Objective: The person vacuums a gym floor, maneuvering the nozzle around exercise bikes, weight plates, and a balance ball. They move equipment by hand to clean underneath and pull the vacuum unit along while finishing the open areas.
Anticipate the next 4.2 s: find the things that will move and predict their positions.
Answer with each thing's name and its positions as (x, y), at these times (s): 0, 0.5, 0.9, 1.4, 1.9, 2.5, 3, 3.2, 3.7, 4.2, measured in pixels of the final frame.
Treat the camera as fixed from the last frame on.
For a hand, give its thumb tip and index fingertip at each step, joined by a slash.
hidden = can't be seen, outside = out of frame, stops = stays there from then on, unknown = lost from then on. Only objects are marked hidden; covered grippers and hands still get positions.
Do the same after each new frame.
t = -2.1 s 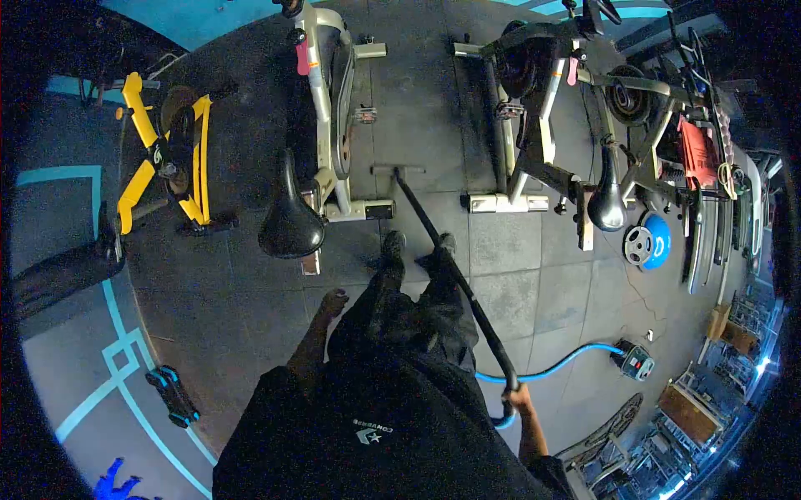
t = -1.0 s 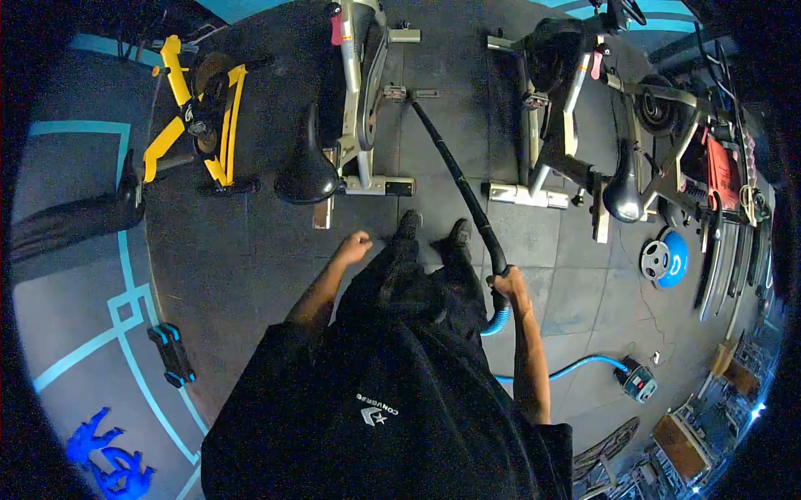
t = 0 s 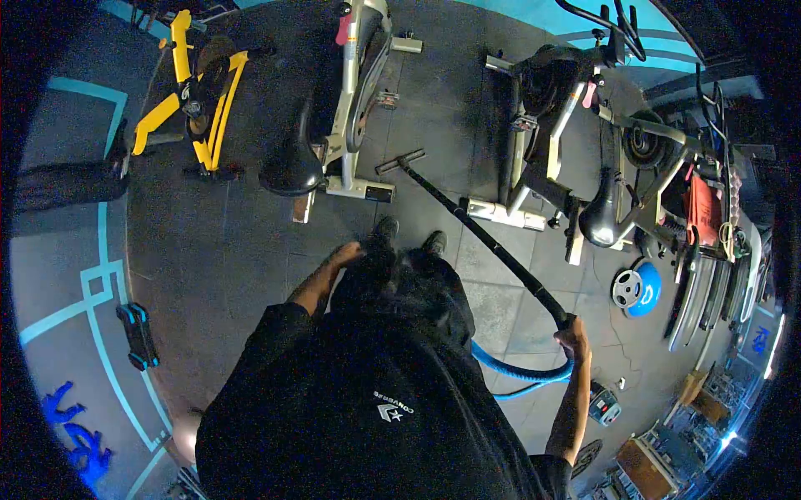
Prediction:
black vacuum wand with floor nozzle and blue hose: (491, 244) (482, 249) (483, 230) (471, 218) (475, 225) (465, 233) (524, 254) (509, 258) (513, 202) (503, 186)
left hand: (363, 257)/(362, 252) (480, 267)/(488, 264) (485, 243)/(491, 236) (480, 235)/(483, 227) (482, 241)/(483, 234) (465, 241)/(467, 236) (531, 285)/(533, 275) (510, 292)/(517, 284) (451, 200)/(450, 186) (334, 268)/(328, 269)
right hand: (556, 334)/(564, 326) (543, 340)/(547, 323) (557, 304)/(556, 279) (554, 290)/(549, 262) (554, 296)/(550, 273) (532, 304)/(527, 282) (578, 351)/(584, 335) (543, 375)/(554, 357) (528, 300)/(541, 291) (496, 246)/(510, 237)

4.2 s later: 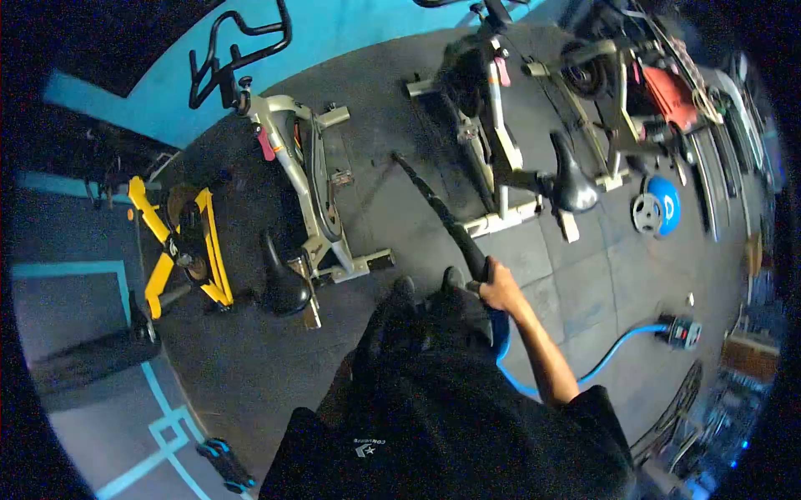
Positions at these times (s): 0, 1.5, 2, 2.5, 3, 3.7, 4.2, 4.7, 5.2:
black vacuum wand with floor nozzle and blue hose: (453, 226) (535, 425) (556, 420) (600, 341) (631, 340) (687, 330) (702, 282) (700, 265) (693, 284)
left hand: (363, 351)/(359, 354) (521, 420)/(531, 417) (541, 420)/(544, 420) (583, 343)/(589, 341) (611, 350)/(616, 351) (669, 334)/(674, 333) (686, 285)/(690, 285) (686, 268)/(689, 269) (679, 283)/(682, 283)
right hand: (471, 283)/(484, 266) (531, 498)/(540, 494) (530, 495)/(540, 490) (589, 411)/(595, 411) (631, 408)/(632, 412) (700, 382)/(702, 382) (715, 326)/(715, 327) (718, 303)/(718, 305) (707, 322)/(701, 324)

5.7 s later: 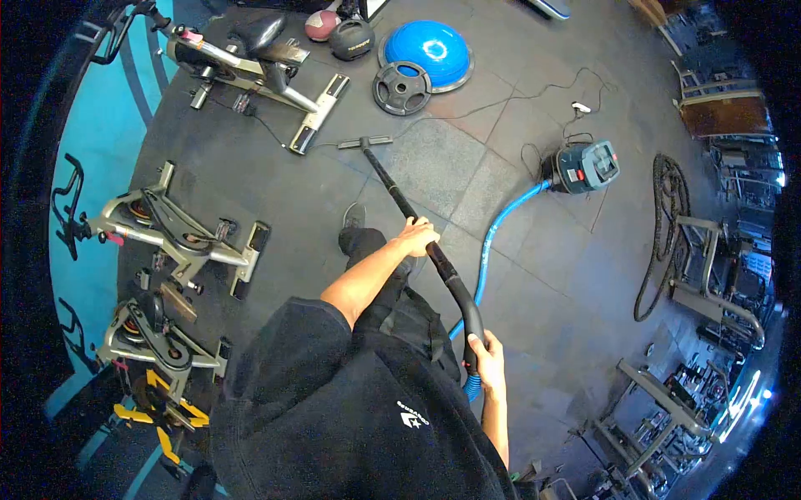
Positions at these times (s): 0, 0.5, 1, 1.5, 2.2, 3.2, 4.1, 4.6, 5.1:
black vacuum wand with floor nozzle and blue hose: (429, 245) (442, 234) (437, 249) (442, 257) (454, 295) (443, 238) (448, 245) (439, 275) (432, 254)
left hand: (427, 250)/(433, 245) (432, 232)/(440, 228) (432, 255)/(439, 252) (435, 264)/(442, 259) (451, 301)/(457, 299) (438, 240)/(442, 237) (444, 250)/(447, 246) (437, 280)/(442, 273) (433, 268)/(440, 264)
right hand: (472, 336)/(470, 334) (485, 314)/(486, 313) (484, 336)/(481, 342) (488, 346)/(485, 353) (493, 402)/(489, 401) (471, 324)/(466, 326) (488, 327)/(484, 337) (478, 363)/(474, 371) (484, 348)/(485, 359)

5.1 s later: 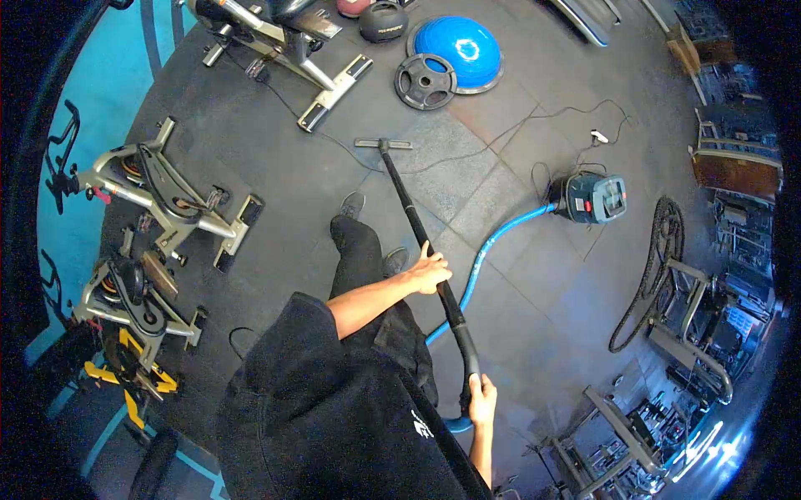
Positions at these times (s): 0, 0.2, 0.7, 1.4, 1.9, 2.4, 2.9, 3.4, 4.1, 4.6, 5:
black vacuum wand with floor nozzle and blue hose: (436, 271) (427, 237) (438, 273) (447, 299) (442, 298) (442, 331) (457, 317) (452, 295) (430, 287) (405, 284) (413, 287)
left hand: (432, 284)/(441, 281) (431, 253)/(434, 248) (433, 284)/(440, 278) (442, 310)/(448, 305) (432, 288)/(439, 285) (432, 329)/(441, 322) (447, 326)/(455, 314) (373, 231)/(366, 222) (410, 232)/(434, 216) (389, 262)/(400, 270) (393, 272)/(405, 272)
right hand: (474, 376)/(472, 386) (461, 340)/(461, 351) (470, 373)/(465, 385) (479, 393)/(475, 405) (455, 388)/(457, 386) (458, 424)/(473, 416) (478, 404)/(492, 404) (477, 400)/(491, 403) (442, 373)/(457, 362) (400, 390)/(423, 378) (401, 414)/(433, 398)

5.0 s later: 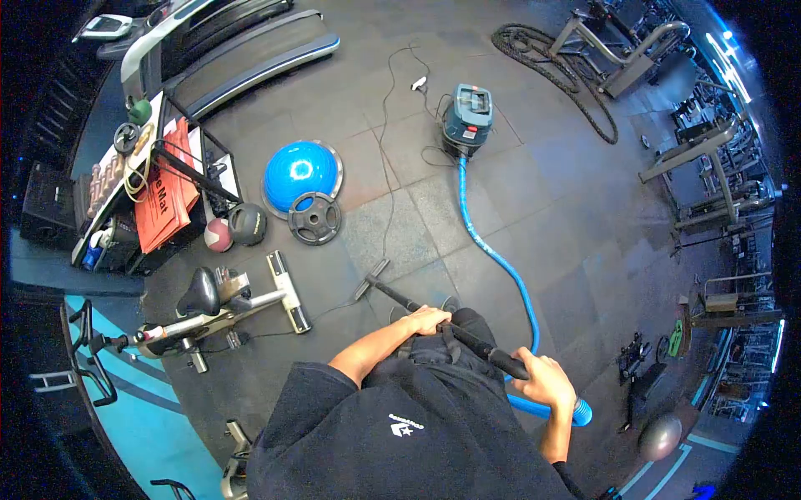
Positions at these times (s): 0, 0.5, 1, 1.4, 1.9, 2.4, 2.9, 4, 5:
black vacuum wand with floor nozzle and blue hose: (451, 329) (485, 265) (497, 193) (479, 150) (455, 119) (440, 108) (463, 133) (445, 127) (444, 120)
left hand: (440, 332)/(445, 323) (467, 273)/(469, 268) (488, 206)/(489, 202) (473, 172)/(474, 171) (450, 143)/(454, 138) (436, 128)/(437, 123) (466, 159)/(473, 159) (445, 148)/(451, 148) (445, 143)/(450, 141)
right hand: (516, 385)/(519, 359) (565, 301)/(565, 278) (578, 242)/(576, 230) (541, 165)/(544, 161) (506, 122)/(508, 117) (483, 120)/(483, 115) (525, 146)/(528, 144) (495, 134)/(499, 131) (494, 126)/(497, 121)

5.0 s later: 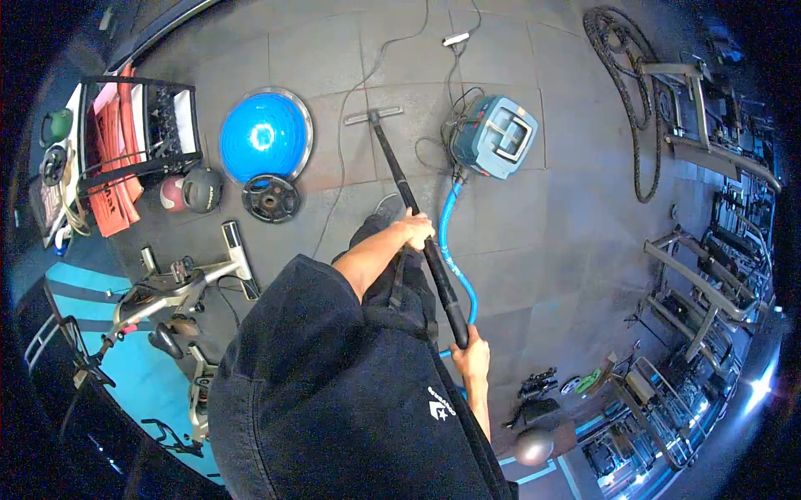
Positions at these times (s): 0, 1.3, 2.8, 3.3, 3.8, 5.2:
black vacuum wand with floor nozzle and blue hose: (424, 235) (446, 294) (463, 281) (455, 254) (442, 189) (516, 154)
left hand: (417, 249)/(426, 241) (436, 307)/(446, 297) (445, 285)/(457, 270) (449, 246)/(450, 240) (448, 183)/(443, 176) (501, 158)/(500, 152)
right hand: (454, 345)/(466, 331) (485, 403)/(494, 382) (516, 394)/(523, 360) (538, 372)/(540, 324) (571, 304)/(565, 252) (628, 195)/(632, 181)

